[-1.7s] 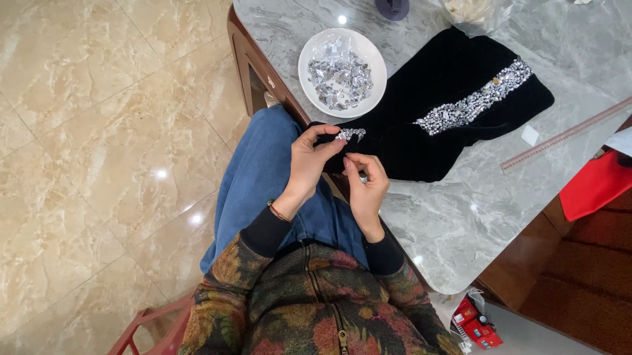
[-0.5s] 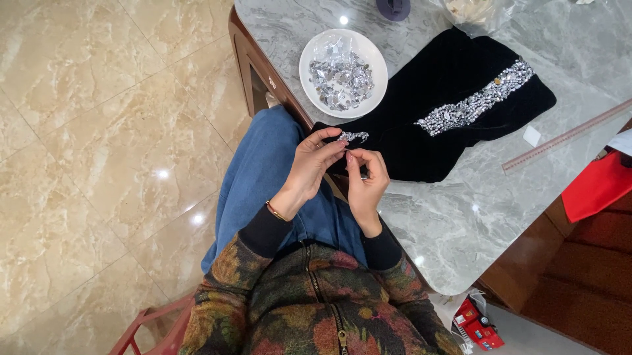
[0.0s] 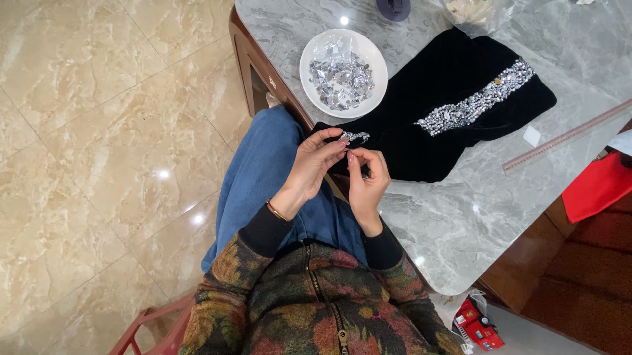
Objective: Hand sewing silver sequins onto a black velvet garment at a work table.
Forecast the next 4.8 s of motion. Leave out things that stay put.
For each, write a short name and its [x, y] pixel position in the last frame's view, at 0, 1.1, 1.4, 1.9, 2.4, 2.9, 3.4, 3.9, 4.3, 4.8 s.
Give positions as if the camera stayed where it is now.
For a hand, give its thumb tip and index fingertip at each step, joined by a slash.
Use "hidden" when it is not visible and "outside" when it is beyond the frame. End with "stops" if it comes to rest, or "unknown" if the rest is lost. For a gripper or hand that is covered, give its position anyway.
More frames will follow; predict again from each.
sewing needle with thread: [347, 149] [347, 149] [347, 149] [348, 150] [348, 150] [350, 151] [351, 149] [352, 146] [353, 144] [361, 147]
right hand: [352, 152]/[352, 150] [352, 152]/[352, 150] [352, 153]/[352, 151] [352, 152]/[353, 151] [352, 152]/[353, 151] [351, 151]/[353, 152] [358, 153]/[363, 149] [361, 153]/[363, 151] [354, 146]/[353, 143] [369, 144]/[367, 147]

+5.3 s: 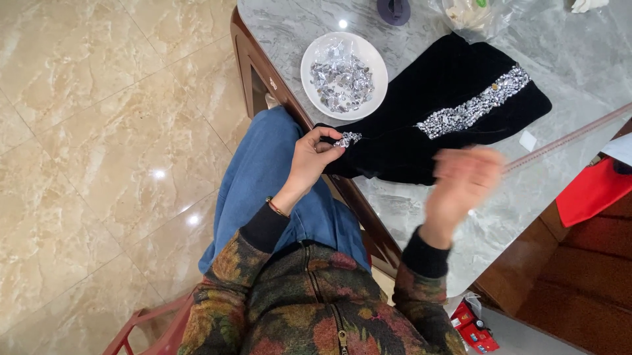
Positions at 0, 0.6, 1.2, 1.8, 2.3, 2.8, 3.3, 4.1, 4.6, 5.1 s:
sewing needle with thread: [357, 148] [350, 147] hidden hidden [351, 153] [350, 152] hidden hidden hidden [372, 177]
left hand: [342, 149]/[339, 139] [345, 148]/[341, 136] [343, 149]/[339, 137] [340, 142]/[338, 135] [342, 145]/[339, 135] [343, 146]/[340, 136] [346, 146]/[346, 137] [341, 144]/[335, 133] [342, 147]/[333, 130] [338, 142]/[328, 130]
right hand: [469, 157]/[470, 152] [350, 151]/[350, 148] [430, 148]/[425, 151] [404, 151]/[397, 145] [362, 154]/[358, 154] [360, 154]/[357, 155] [344, 159]/[351, 143] [343, 155]/[337, 152] [338, 161]/[335, 163] [383, 171]/[381, 175]

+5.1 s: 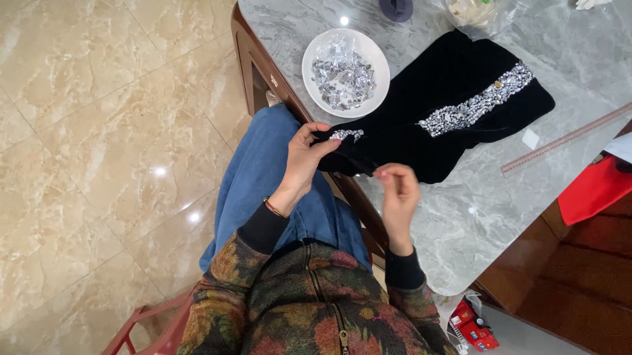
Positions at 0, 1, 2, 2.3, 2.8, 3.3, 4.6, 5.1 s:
sewing needle with thread: [372, 175] hidden hidden hidden hidden hidden [345, 162] [344, 161]
left hand: [338, 140]/[327, 127] [321, 133]/[313, 123] [313, 129]/[319, 142] [324, 141]/[324, 143] [330, 145]/[330, 147] [331, 144]/[335, 143] [344, 154]/[337, 149] [343, 154]/[337, 150]
right hand: [383, 169]/[381, 173] [627, 234]/[616, 229] [385, 151]/[385, 155] [409, 147]/[410, 149] [408, 144]/[411, 149] [400, 168]/[402, 151] [347, 166]/[348, 162] [348, 164]/[348, 161]

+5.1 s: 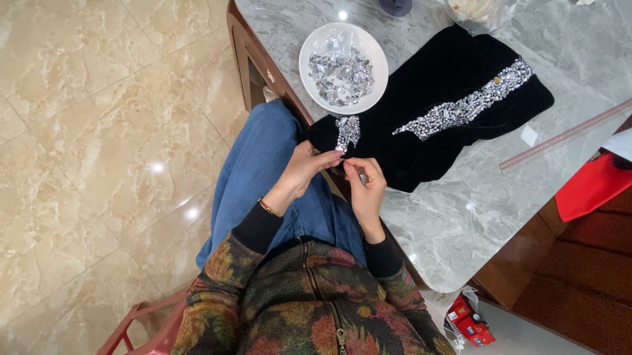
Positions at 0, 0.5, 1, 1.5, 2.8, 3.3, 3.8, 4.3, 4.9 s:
left hand: [341, 153]/[336, 149] [342, 152]/[335, 150] [342, 150]/[337, 149] [342, 152]/[335, 150] [342, 148]/[332, 145] [339, 147]/[326, 143] [332, 140]/[318, 132] [317, 139]/[307, 124] [327, 138]/[331, 133]
right hand: [346, 163]/[346, 160] [347, 162]/[347, 159] [346, 160]/[346, 158] [351, 159]/[356, 153] [341, 155]/[345, 151] [472, 126]/[471, 132] [380, 113]/[378, 106] [348, 89]/[348, 85] [355, 91]/[351, 90]

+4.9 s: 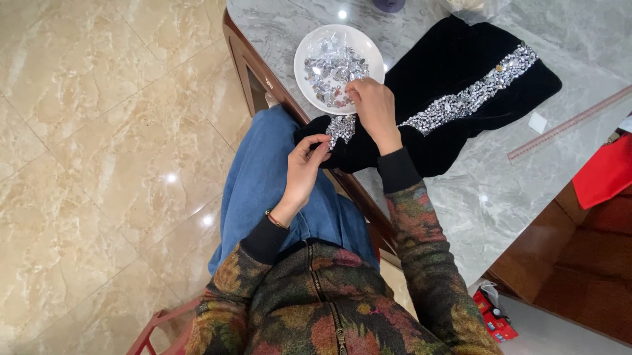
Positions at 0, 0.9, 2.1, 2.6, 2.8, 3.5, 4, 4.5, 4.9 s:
right hand: [352, 92]/[348, 91] [362, 98]/[347, 94] [358, 109]/[344, 108] [356, 108]/[343, 102] [352, 108]/[344, 105] [341, 116]/[342, 113] [332, 142]/[332, 142] [332, 154]/[327, 142] [339, 159]/[336, 136]

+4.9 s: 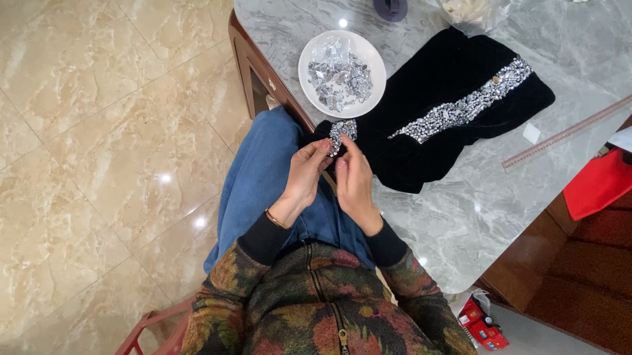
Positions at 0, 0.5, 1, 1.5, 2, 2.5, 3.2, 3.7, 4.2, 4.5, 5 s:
left hand: [327, 140]/[333, 142] [327, 139]/[333, 141] [330, 140]/[335, 143] [333, 142]/[337, 145] [333, 142]/[338, 145] [333, 141]/[341, 145] [330, 140]/[339, 146] [344, 148]/[343, 147] [345, 149]/[342, 145] [344, 154]/[340, 150] [335, 148]/[335, 146]
right hand: [342, 159]/[339, 137] [404, 197]/[382, 197] [348, 153]/[343, 149] [347, 150]/[343, 146] [347, 150]/[342, 147] [347, 149]/[342, 146] [343, 153]/[334, 144] [343, 151]/[341, 143] [347, 152]/[348, 144] [340, 150]/[339, 150] [536, 187]/[536, 184]

